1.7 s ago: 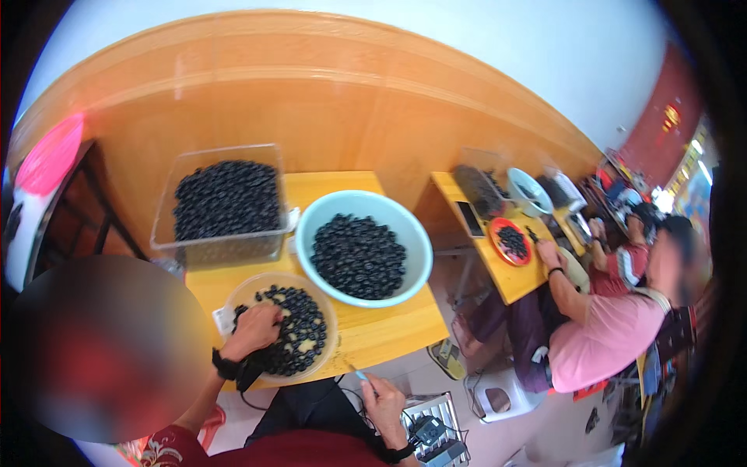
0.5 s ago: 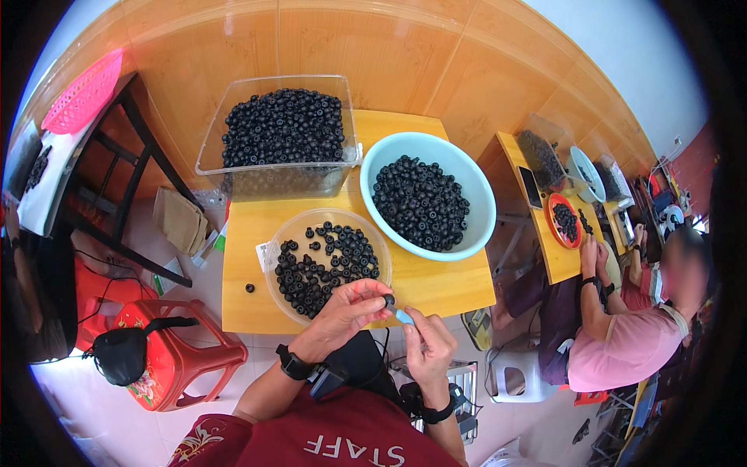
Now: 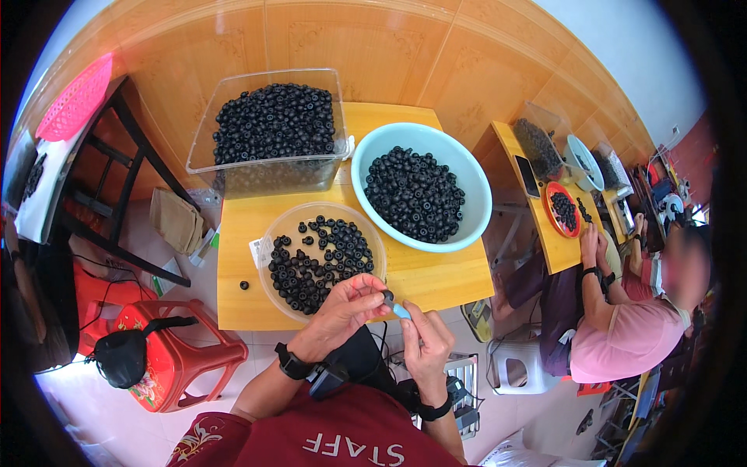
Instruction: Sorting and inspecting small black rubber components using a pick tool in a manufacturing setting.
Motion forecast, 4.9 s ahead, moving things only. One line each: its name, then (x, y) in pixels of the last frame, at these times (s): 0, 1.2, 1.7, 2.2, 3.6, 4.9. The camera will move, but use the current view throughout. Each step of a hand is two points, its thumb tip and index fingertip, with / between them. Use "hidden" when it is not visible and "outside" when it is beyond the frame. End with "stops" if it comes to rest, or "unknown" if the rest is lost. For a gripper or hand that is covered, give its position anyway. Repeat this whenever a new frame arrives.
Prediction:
blue-handled pick tool: (400, 311) (406, 322) (402, 324) (392, 328) (383, 317) (387, 317)
black rubber ring: (388, 297) (395, 264) hidden hidden hidden hidden
left hand: (378, 296)/(381, 289) (387, 262)/(390, 255) (350, 268)/(357, 260) (304, 230)/(305, 222) (355, 299)/(366, 289) (360, 312)/(367, 306)
right hand: (404, 319)/(408, 305) (412, 330)/(412, 321) (407, 332)/(407, 324) (398, 336)/(399, 327) (389, 325)/(388, 313) (394, 324)/(396, 311)

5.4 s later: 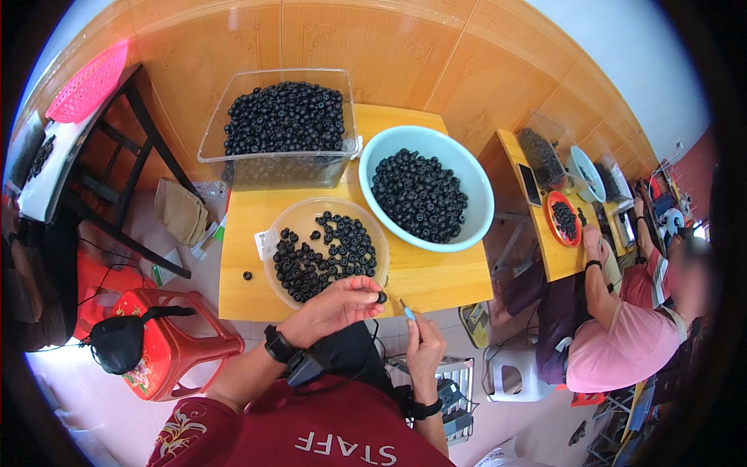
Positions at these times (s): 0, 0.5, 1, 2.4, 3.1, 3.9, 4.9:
blue-handled pick tool: (409, 313) (411, 317) (398, 319) (388, 321) (393, 319) (411, 312) (409, 319)
left hand: (374, 295)/(379, 289) (329, 230)/(334, 219) (303, 253)/(306, 243) (368, 306)/(373, 293) (370, 305)/(369, 299) (370, 305)/(385, 293) (350, 221)/(353, 208)
right hand: (413, 321)/(416, 312) (415, 325)/(417, 317) (402, 328)/(404, 318) (392, 330)/(396, 318) (394, 326)/(399, 313) (416, 322)/(418, 312) (414, 329)/(415, 320)

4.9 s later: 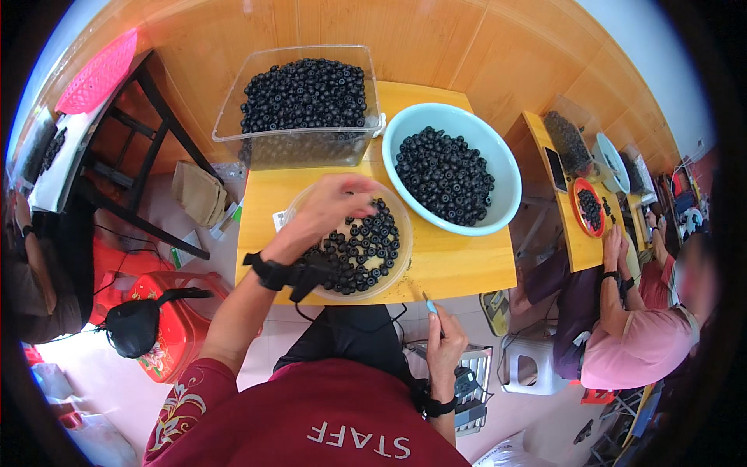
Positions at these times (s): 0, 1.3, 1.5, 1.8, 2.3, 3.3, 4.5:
blue-handled pick tool: (431, 306) (419, 305) (422, 300) (408, 303) (408, 304) (433, 297) (419, 309)
black rubber ring: hidden hidden (377, 254) (391, 283) (394, 288) (404, 289) hidden
left hand: (374, 201)/(378, 188) (320, 217)/(320, 206) (368, 256)/(371, 249) (384, 282)/(393, 272) (385, 285)/(388, 278) (395, 289)/(405, 280) (297, 218)/(300, 210)
right hand: (435, 316)/(437, 307) (422, 314)/(425, 304) (424, 310)/(427, 299) (410, 312)/(416, 298) (408, 312)/(415, 297) (437, 306)/(440, 297) (424, 318)/(426, 308)

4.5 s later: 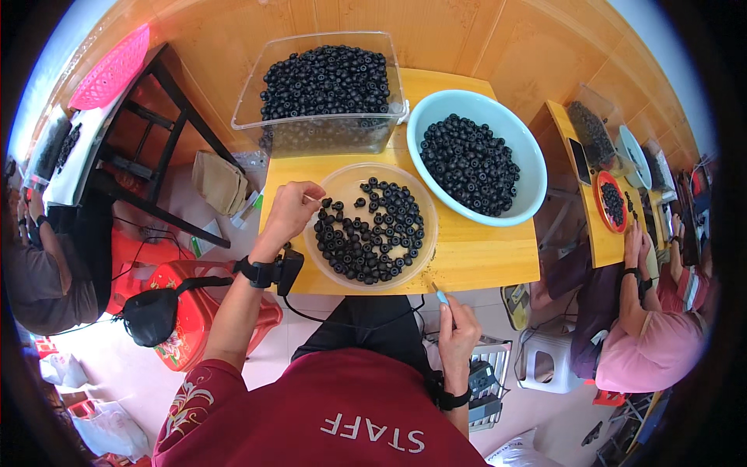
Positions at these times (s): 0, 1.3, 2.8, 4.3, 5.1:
blue-handled pick tool: (441, 297) (425, 291) (457, 297) (444, 298) (417, 291)
black rubber ring: hidden hidden hidden (351, 209) (403, 275)
left hand: (317, 202)/(321, 194) (393, 267)/(396, 254) (456, 200)/(462, 183) (347, 216)/(353, 205) (394, 274)/(401, 263)
right hand: (445, 307)/(448, 296) (425, 301)/(433, 287) (461, 305)/(463, 295) (447, 307)/(450, 298) (419, 301)/(425, 285)

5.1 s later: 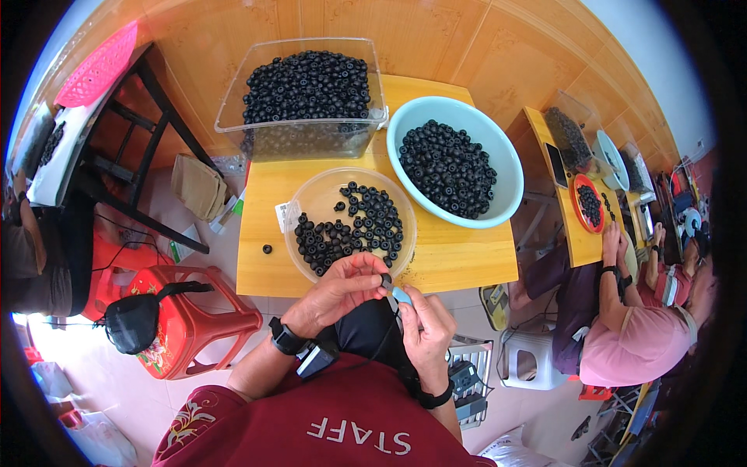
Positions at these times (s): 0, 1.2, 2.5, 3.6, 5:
blue-handled pick tool: (400, 295) (438, 296) (430, 299) (429, 299) (446, 286)
black rubber ring: hidden hidden hidden (395, 274) (402, 291)
left hand: (377, 280)/(383, 268) (393, 285)/(404, 273) (322, 220)/(326, 212) (392, 272)/(398, 262) (393, 292)/(397, 283)
right hand: (402, 305)/(408, 290) (441, 305)/(445, 295) (435, 308)/(436, 296) (429, 308)/(434, 295) (448, 297)/(452, 286)

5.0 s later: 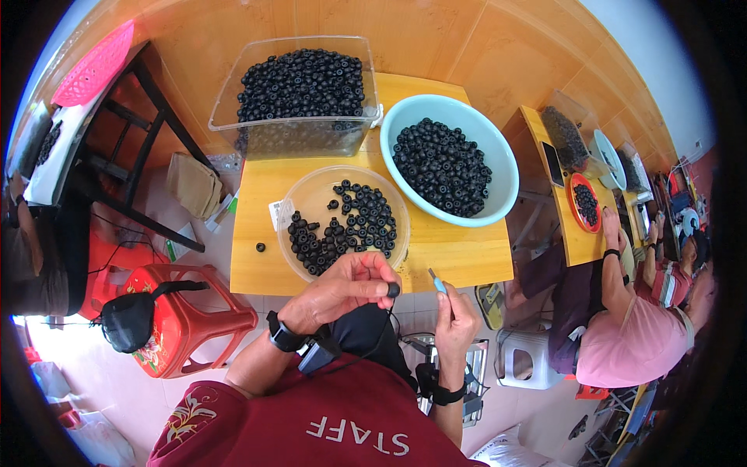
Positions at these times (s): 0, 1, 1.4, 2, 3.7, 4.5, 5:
blue-handled pick tool: (439, 285) (430, 295) (435, 299) (423, 297) (407, 296) (441, 292) (435, 297)
black rubber ring: (393, 290) (396, 272) hidden hidden hidden hidden hidden
black rubber ring: hidden hidden hidden (313, 226) hidden (402, 294) (448, 212)
left hand: (384, 291)/(388, 281) (400, 266)/(402, 267) (412, 188)/(413, 168) (314, 229)/(316, 219) unknown
right hand: (441, 295)/(445, 284) (434, 306)/(438, 296) (440, 310)/(441, 300) (429, 306)/(430, 296) (407, 307)/(416, 292) (444, 302)/(447, 290) (438, 306)/(441, 296)

